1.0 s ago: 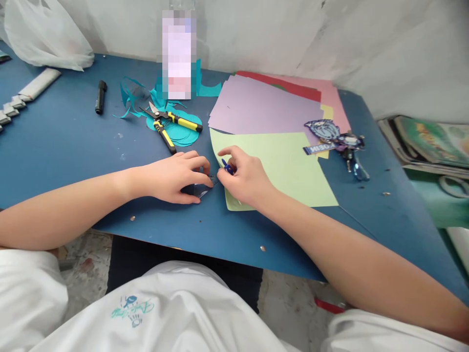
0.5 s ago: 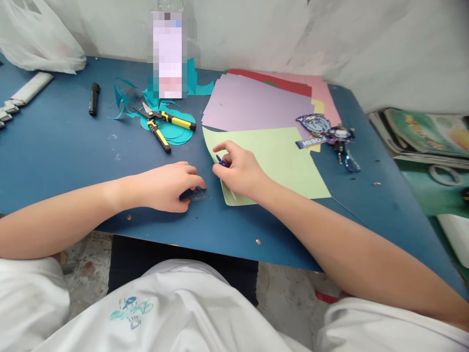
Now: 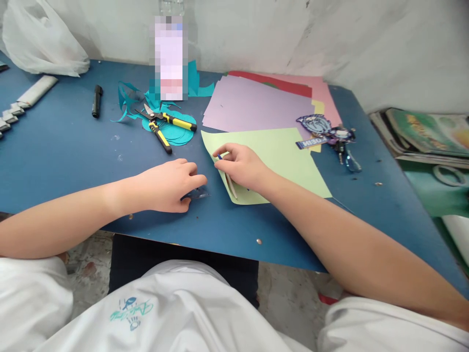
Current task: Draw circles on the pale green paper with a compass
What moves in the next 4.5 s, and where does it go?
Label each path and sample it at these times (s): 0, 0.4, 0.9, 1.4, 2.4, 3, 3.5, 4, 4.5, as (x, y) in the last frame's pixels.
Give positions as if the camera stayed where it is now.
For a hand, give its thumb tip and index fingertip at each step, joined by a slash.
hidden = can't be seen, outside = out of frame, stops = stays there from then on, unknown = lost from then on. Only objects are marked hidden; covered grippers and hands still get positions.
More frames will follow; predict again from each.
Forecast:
pale green paper sheet: (268, 163) (264, 166) (266, 165) (258, 168) (238, 178) (223, 163) (228, 93) (232, 104) (233, 140)
blue and white drawing compass: (227, 174) (248, 173) (248, 171) (243, 173) (223, 190) (282, 129) (329, 133) (311, 138) (322, 151)
clear plastic set square: (197, 195) (188, 223) (189, 249) (188, 189) (181, 171) hidden hidden (161, 181) (160, 191)
left hand: (183, 191)/(196, 186) (197, 183)/(202, 178) (189, 244)/(193, 237) (212, 171)/(201, 184) (206, 159)/(191, 161) (188, 142)/(183, 138) (144, 83)/(139, 85) (172, 117)/(174, 113) (188, 140)/(180, 146)
right hand: (216, 169)/(214, 160) (221, 170)/(240, 169) (216, 168)/(237, 163) (215, 173)/(235, 169) (190, 186)/(192, 176) (250, 134)/(257, 126) (288, 119)/(316, 116) (279, 122)/(288, 134) (278, 137)/(288, 147)

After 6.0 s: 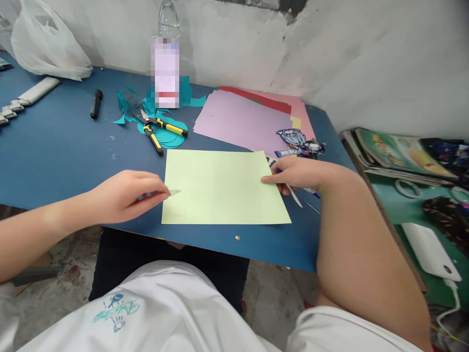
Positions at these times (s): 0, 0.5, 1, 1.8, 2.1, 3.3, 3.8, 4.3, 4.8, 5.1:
pale green paper sheet: (221, 187) (211, 192) stops
blue and white drawing compass: (290, 186) (305, 180) (227, 171) (219, 165) (221, 163) (213, 174) stops
clear plastic set square: (167, 195) (184, 171) (178, 168) (178, 154) (179, 150) (181, 153) stops
left hand: (164, 198)/(166, 203) (198, 168)/(188, 172) (192, 163)/(177, 160) (194, 169)/(178, 161) (193, 164)/(177, 161) (191, 162)/(180, 162) (191, 164)/(176, 165) (187, 171)/(178, 165) stops
right hand: (257, 183)/(279, 183) (261, 167)/(284, 178) (221, 163)/(225, 158) (215, 158)/(224, 167) (236, 145)/(218, 162) (203, 174)/(204, 174) stops

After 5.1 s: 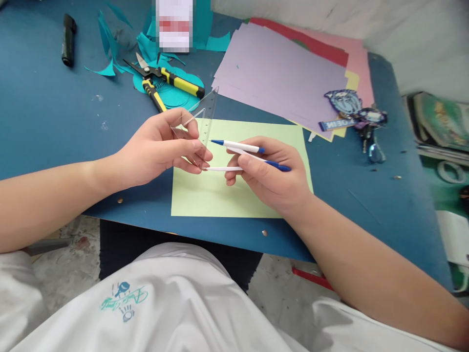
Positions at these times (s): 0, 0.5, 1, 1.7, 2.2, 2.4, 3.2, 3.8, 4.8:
blue and white drawing compass: (249, 154) (249, 155) (248, 156) (253, 150) (231, 166) (227, 161) (220, 139) (212, 124) (214, 121)
clear plastic set square: (204, 120) (204, 121) (206, 120) (181, 126) (185, 128) (185, 128) hidden hidden hidden
left hand: (207, 149)/(192, 140) (209, 149)/(192, 140) (210, 147)/(193, 140) (181, 120)/(175, 109) (213, 180)/(209, 178) (211, 177)/(196, 180) (216, 165)/(218, 135) (212, 147)/(206, 122) (203, 146)/(212, 106)
right hand: (233, 159)/(231, 156) (234, 160)/(230, 157) (229, 159)/(231, 156) (241, 146)/(247, 159) (214, 172)/(222, 177) (220, 164)/(223, 165) (221, 154)/(218, 167) (218, 158)/(216, 172) (213, 76)/(222, 105)

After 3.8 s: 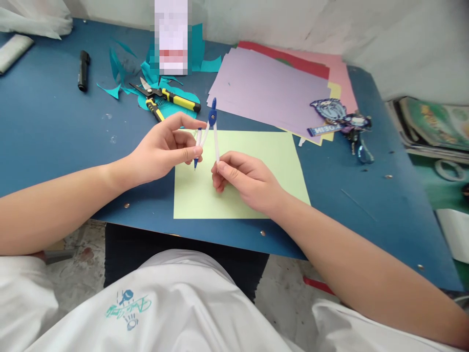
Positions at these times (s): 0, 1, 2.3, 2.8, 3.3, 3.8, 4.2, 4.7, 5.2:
blue and white drawing compass: (208, 135) (209, 133) (208, 109) (193, 113) (196, 117) (200, 116) stops
left hand: (209, 154)/(203, 133) (201, 154)/(208, 119) (156, 144)/(159, 140) (178, 139)/(180, 137) (180, 135)/(181, 134) (183, 148)/(183, 140) stops
right hand: (213, 164)/(214, 177) (204, 101)/(215, 120) (197, 82)/(218, 98) (189, 95)/(199, 104) (190, 100)/(205, 108) (193, 100)/(215, 109) (196, 101)/(218, 109) (193, 104)/(215, 111) (193, 106)/(211, 113)

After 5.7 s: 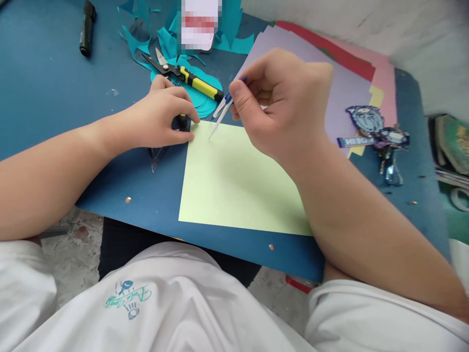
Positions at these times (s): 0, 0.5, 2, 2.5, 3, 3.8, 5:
blue and white drawing compass: (223, 109) (222, 109) (220, 106) (221, 107) (211, 109) (210, 114) (204, 111)
left hand: (193, 141)/(195, 131) (193, 139)/(196, 132) (192, 138)/(195, 131) (192, 140)/(198, 131) (188, 135)/(195, 129) (193, 137)/(189, 136) (171, 69)/(177, 12)
right hand: (218, 91)/(243, 103) (222, 94)/(234, 102) (227, 89)/(228, 101) (213, 97)/(231, 101) (215, 100)/(224, 106) (216, 101)/(217, 109) (203, 98)/(196, 110)

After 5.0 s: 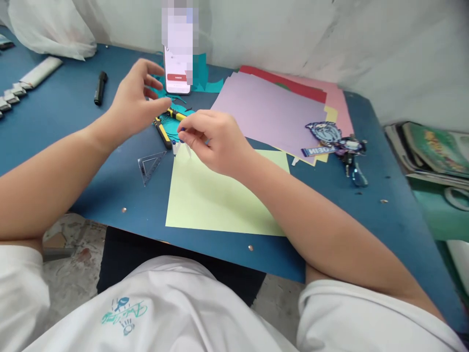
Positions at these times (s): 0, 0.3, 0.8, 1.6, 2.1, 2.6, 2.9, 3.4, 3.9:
blue and white drawing compass: (182, 140) (180, 143) (172, 143) (178, 146) (179, 147) stops
smartphone with lit screen: (179, 52) (179, 52) (173, 47) (145, 142) (138, 144) stops
left hand: (161, 111)/(163, 78) (179, 82)/outside (198, 50)/outside (170, 151)/(147, 101) (160, 139)/(139, 101) (158, 136)/(140, 100) (160, 135)/(141, 96) stops
right hand: (179, 132)/(177, 139) (177, 133)/(176, 141) (172, 132)/(169, 140) (178, 136)/(177, 144) (182, 142)/(178, 146) stops

